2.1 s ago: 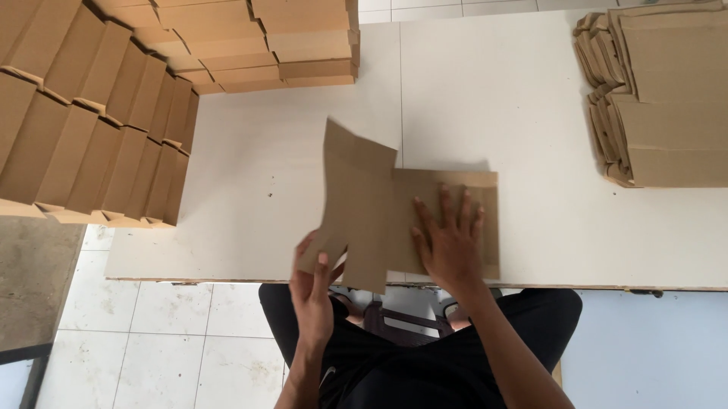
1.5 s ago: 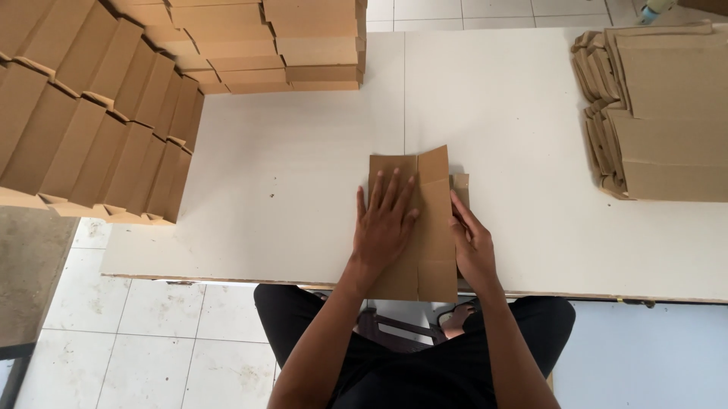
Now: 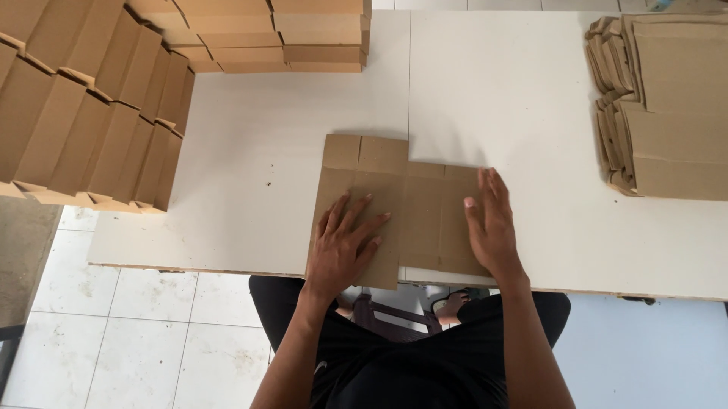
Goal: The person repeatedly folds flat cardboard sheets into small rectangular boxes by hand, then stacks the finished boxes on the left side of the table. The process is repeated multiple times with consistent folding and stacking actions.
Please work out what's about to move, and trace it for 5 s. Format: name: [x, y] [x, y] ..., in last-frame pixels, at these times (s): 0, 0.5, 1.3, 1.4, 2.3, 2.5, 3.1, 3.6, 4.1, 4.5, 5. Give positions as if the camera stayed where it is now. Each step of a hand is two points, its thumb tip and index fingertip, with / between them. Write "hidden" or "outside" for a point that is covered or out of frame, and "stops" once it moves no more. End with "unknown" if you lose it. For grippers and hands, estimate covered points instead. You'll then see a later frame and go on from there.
brown cardboard box blank: [400, 212] [405, 211] [376, 210] [377, 210] [406, 211] [395, 211] [354, 205] [351, 205] [391, 204] [422, 198] [415, 195]
left hand: [377, 237]/[388, 216] [376, 236]/[387, 214] [358, 229]/[362, 200] [358, 230]/[362, 201] [337, 227]/[342, 198] [337, 227]/[343, 197] [322, 236]/[332, 218] [330, 239]/[333, 227] [400, 221]/[408, 205] [412, 199]/[419, 173] [400, 217]/[386, 200]
right hand: [470, 200]/[478, 169] [480, 244]/[482, 229] [395, 217]/[400, 188] [391, 210]/[401, 181] [523, 214]/[502, 197] [520, 208]/[475, 194] [364, 235]/[354, 214] [362, 297]/[353, 268] [399, 341]/[384, 336] [411, 327]/[400, 321] [453, 242]/[477, 217]

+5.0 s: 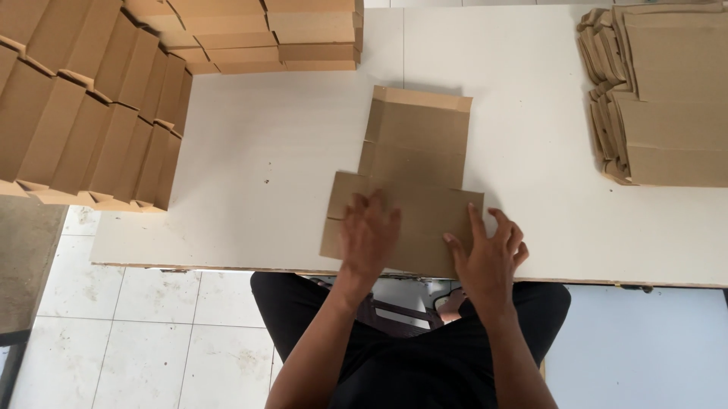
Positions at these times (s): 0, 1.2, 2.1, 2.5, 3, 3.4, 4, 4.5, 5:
brown cardboard box blank: [409, 187] [408, 175] [413, 176] [414, 178] [403, 177] [404, 165] [403, 165] [406, 169] [409, 185]
left hand: [395, 210]/[381, 193] [367, 211]/[376, 164] [378, 198]/[369, 154] [385, 213]/[371, 165] [406, 211]/[373, 162] [398, 224]/[368, 172] [388, 275]/[365, 189] [350, 170]/[361, 162] [347, 177]/[363, 160]
right hand: [447, 233]/[471, 208] [448, 202]/[450, 169] [445, 209]/[452, 158] [468, 194]/[476, 166] [427, 266]/[416, 212] [449, 207]/[480, 173] [445, 211]/[459, 179] [447, 193]/[445, 178] [467, 182]/[456, 169]

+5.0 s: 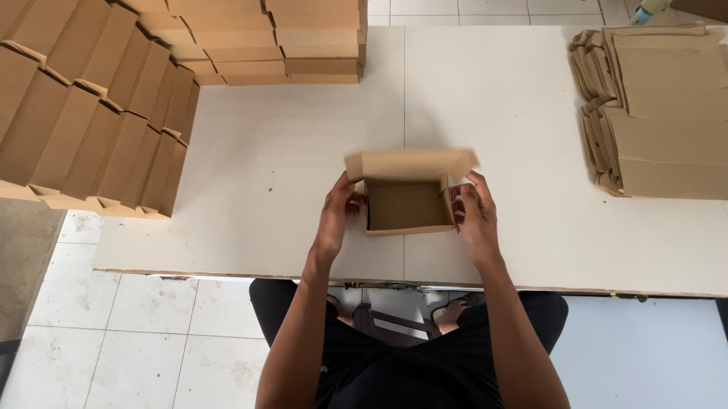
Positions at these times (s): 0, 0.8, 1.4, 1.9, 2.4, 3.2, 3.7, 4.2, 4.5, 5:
brown cardboard box blank: [409, 193] [415, 189] [418, 186] [424, 203] [422, 202] outside hidden hidden hidden hidden
brown cardboard box blank: [675, 117] [675, 117] [675, 117] [675, 117] [675, 117] [675, 117] [675, 117] [675, 117] [675, 117] [651, 97]
left hand: [350, 185]/[365, 168] [378, 201]/[354, 167] [425, 232]/[400, 173] [403, 216]/[413, 188] [392, 234]/[408, 199] outside unknown
right hand: [465, 190]/[455, 178] [440, 206]/[457, 182] [432, 232]/[446, 185] [447, 242]/[441, 192] [450, 246]/[441, 204] [476, 214]/[476, 176] [474, 219]/[466, 193] [553, 188]/[552, 187] [619, 180]/[641, 163] [671, 157]/[673, 157]

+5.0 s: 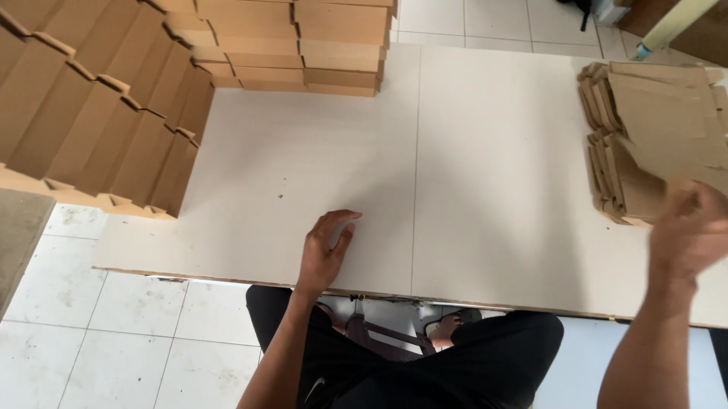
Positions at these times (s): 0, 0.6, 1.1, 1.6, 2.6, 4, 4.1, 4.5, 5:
brown cardboard box blank: [677, 134] [429, 235] [440, 215] [448, 204] [443, 198] stops
left hand: [349, 226]/[359, 215] [316, 214]/[346, 212] [414, 249]/[422, 228] [416, 240]/[426, 215] stops
right hand: [678, 189]/[680, 189] [454, 244]/[453, 212] [434, 263]/[428, 232] [482, 229]/[511, 199] [473, 273]/[486, 251] [421, 263]/[426, 248] [412, 267]/[407, 264] [469, 203]/[483, 192] [421, 215]/[425, 211]

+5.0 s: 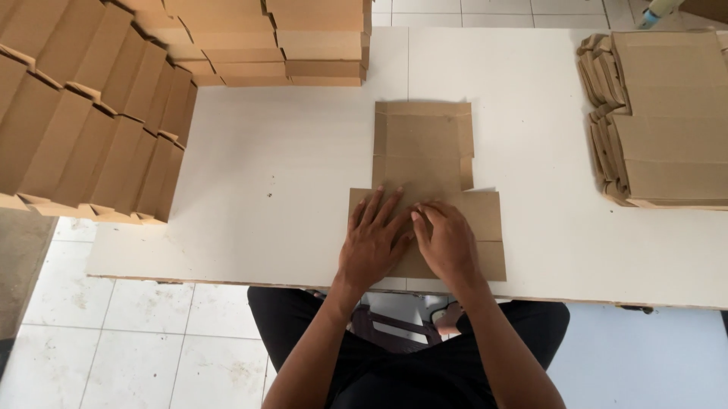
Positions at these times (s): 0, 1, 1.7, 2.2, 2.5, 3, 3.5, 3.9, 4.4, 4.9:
brown cardboard box blank: [423, 194] [424, 192] [424, 193] [423, 197] [406, 200] [416, 204] [417, 205] stops
left hand: [411, 232]/[416, 206] [411, 230]/[417, 204] [413, 233]/[416, 206] [394, 229]/[405, 215] [401, 221]/[385, 201] [405, 226]/[401, 191] stops
right hand: [414, 208]/[419, 203] [409, 158]/[410, 150] [405, 146]/[411, 132] [457, 143]/[470, 126] [471, 210]/[507, 183] [487, 175]/[501, 163] [442, 249]/[435, 235] [512, 176]/[511, 161] [492, 210]/[495, 195] [455, 182]/[462, 163]

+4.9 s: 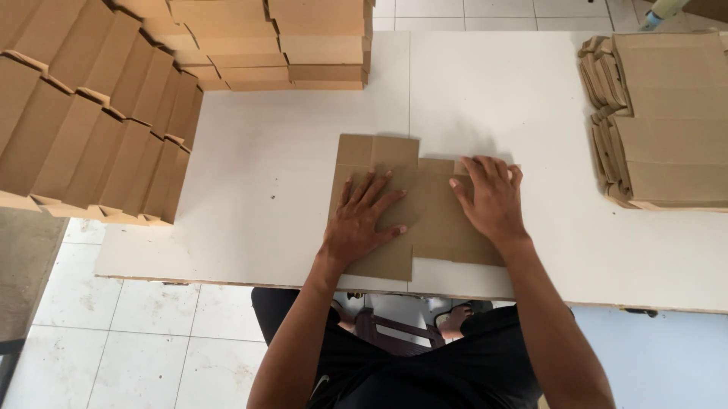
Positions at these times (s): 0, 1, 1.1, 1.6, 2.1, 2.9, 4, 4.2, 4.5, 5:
brown cardboard box blank: [421, 210] [420, 209] [421, 208] [434, 214] [433, 208] [434, 211] [419, 224] [379, 210] [399, 198] [401, 210]
left hand: [404, 228]/[403, 191] [401, 227]/[397, 192] [394, 220]/[387, 192] [390, 217]/[382, 193] [386, 217]/[369, 204] [368, 157]/[366, 144] [391, 220]/[390, 199] [408, 200]/[399, 178] [440, 223]/[434, 194] [445, 234]/[436, 202]
right hand: [454, 183]/[462, 165] [415, 195]/[420, 184] [421, 178]/[426, 165] [394, 166]/[393, 148] [381, 198]/[394, 208] [391, 179]/[386, 154] [424, 170]/[430, 160] [441, 221]/[450, 218] [459, 202]/[468, 197] [461, 145]/[456, 160]

